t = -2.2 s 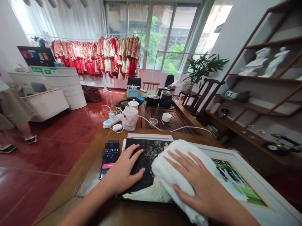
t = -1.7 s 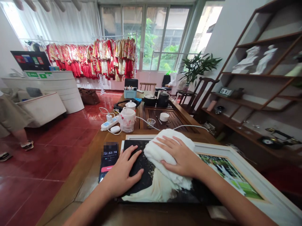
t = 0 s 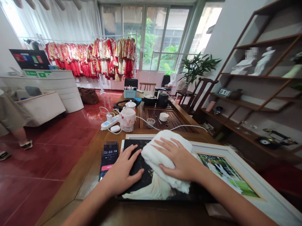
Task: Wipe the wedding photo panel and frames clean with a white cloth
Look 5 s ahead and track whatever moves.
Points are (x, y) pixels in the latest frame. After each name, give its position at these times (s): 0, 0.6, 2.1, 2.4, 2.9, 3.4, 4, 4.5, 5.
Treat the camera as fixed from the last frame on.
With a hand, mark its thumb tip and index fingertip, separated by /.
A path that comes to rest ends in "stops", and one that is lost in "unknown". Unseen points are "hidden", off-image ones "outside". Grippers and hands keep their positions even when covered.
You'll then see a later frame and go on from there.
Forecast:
white cloth: (169, 159) (174, 175) (171, 158) (180, 175) (173, 154) (188, 176) (188, 178) (193, 179) (183, 170)
right hand: (162, 167)/(152, 146) (176, 198)/(157, 168) (163, 161)/(156, 144) (173, 184)/(163, 161) (164, 155)/(160, 139) (178, 184)/(169, 160) (181, 186)/(172, 161) (182, 186)/(174, 161) (173, 175)/(165, 153)

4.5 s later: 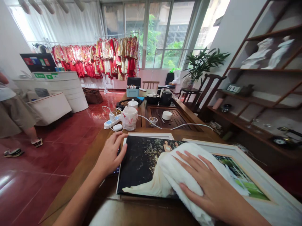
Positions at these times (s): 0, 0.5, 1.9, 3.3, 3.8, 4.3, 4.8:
white cloth: (193, 178) (183, 168) (168, 157) (171, 166) (169, 155) (174, 170) (174, 162)
wedding photo panel with white back: (163, 169) (161, 168) (157, 168) (157, 167) (158, 168) (159, 167) (160, 169)
left hand: (126, 144)/(129, 136) (139, 166)/(143, 149) (137, 168)/(140, 150) (137, 166)/(141, 151) (138, 166)/(143, 150) stops
right hand: (182, 184)/(174, 159) (173, 173)/(165, 151) (160, 163)/(152, 146) (165, 175)/(153, 154) (162, 160)/(154, 143) (169, 182)/(157, 158) (168, 169)/(157, 149)

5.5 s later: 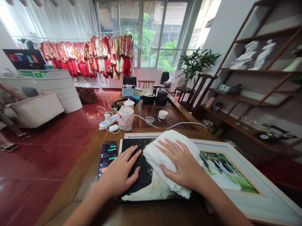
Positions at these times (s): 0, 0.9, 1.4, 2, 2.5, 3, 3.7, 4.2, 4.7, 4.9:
white cloth: (172, 159) (173, 170) (169, 159) (170, 165) (171, 171) (170, 163) (169, 161) (169, 168) stops
right hand: (164, 166)/(155, 147) (169, 180)/(158, 158) (162, 164)/(154, 146) unknown

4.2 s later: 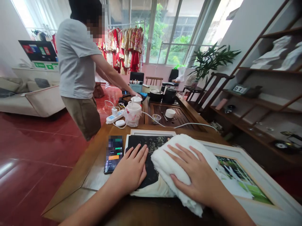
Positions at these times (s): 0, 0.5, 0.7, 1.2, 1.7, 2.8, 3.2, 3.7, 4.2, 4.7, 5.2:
white cloth: (183, 169) (181, 169) (181, 170) (185, 172) (185, 159) (205, 183) (228, 185) (246, 183) (266, 194) stops
wedding photo panel with white back: (165, 168) (166, 168) (167, 168) (169, 169) (172, 170) (171, 168) (171, 168) (173, 165) (171, 165) (176, 167) (174, 170)
left hand: (146, 166)/(149, 150) (145, 165)/(150, 150) (144, 165)/(150, 150) (146, 164)/(153, 149) (147, 165)/(155, 150) (149, 164)/(155, 149) (147, 164)/(153, 150) (145, 164)/(151, 149) (146, 164)/(152, 149) (147, 165)/(154, 152) (154, 185)/(167, 180)
right hand: (173, 174)/(164, 153) (174, 178)/(162, 156) (176, 179)/(163, 156) (180, 183)/(167, 157) (176, 165)/(168, 145) (202, 200)/(187, 168) (231, 199)/(224, 175) (236, 183)/(232, 164) (206, 191)/(200, 167) (163, 197)/(158, 168) (160, 204)/(159, 172)

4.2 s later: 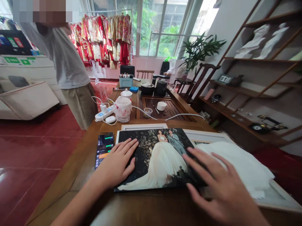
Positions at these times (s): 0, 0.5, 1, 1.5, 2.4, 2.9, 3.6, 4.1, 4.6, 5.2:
wedding photo panel with white back: (158, 158) (163, 159) (160, 163) (161, 165) (171, 164) (174, 165) (169, 127) (241, 141) (177, 160) (163, 164)
left hand: (133, 159)/(140, 144) (134, 160)/(141, 146) (136, 183)/(151, 175) unknown
right hand: (191, 179)/(185, 157) (151, 190)/(145, 163) (148, 197)/(146, 166) (150, 192)/(142, 174) (175, 192)/(160, 173) (172, 187)/(158, 170) (196, 176)/(204, 145) outside/(270, 149) (217, 172)/(208, 156) (196, 186)/(192, 185)

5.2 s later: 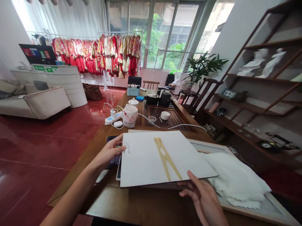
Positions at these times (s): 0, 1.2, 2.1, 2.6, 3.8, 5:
white cloth: (236, 178) (236, 178) (236, 178) (236, 178) (236, 178) (176, 147)
wedding photo panel with white back: (163, 158) (161, 158) (160, 161) (159, 159) (159, 158) (157, 155)
left hand: (128, 146)/(126, 135) (130, 144)/(128, 133) (130, 146)/(127, 136) (131, 145)/(128, 137) (129, 142)/(129, 137) (137, 163)/(145, 157)
right hand: (186, 175)/(184, 177) (180, 176)/(177, 197) (178, 183)/(177, 204) (176, 180)/(176, 199) (214, 177)/(217, 171) (184, 162)/(180, 145)

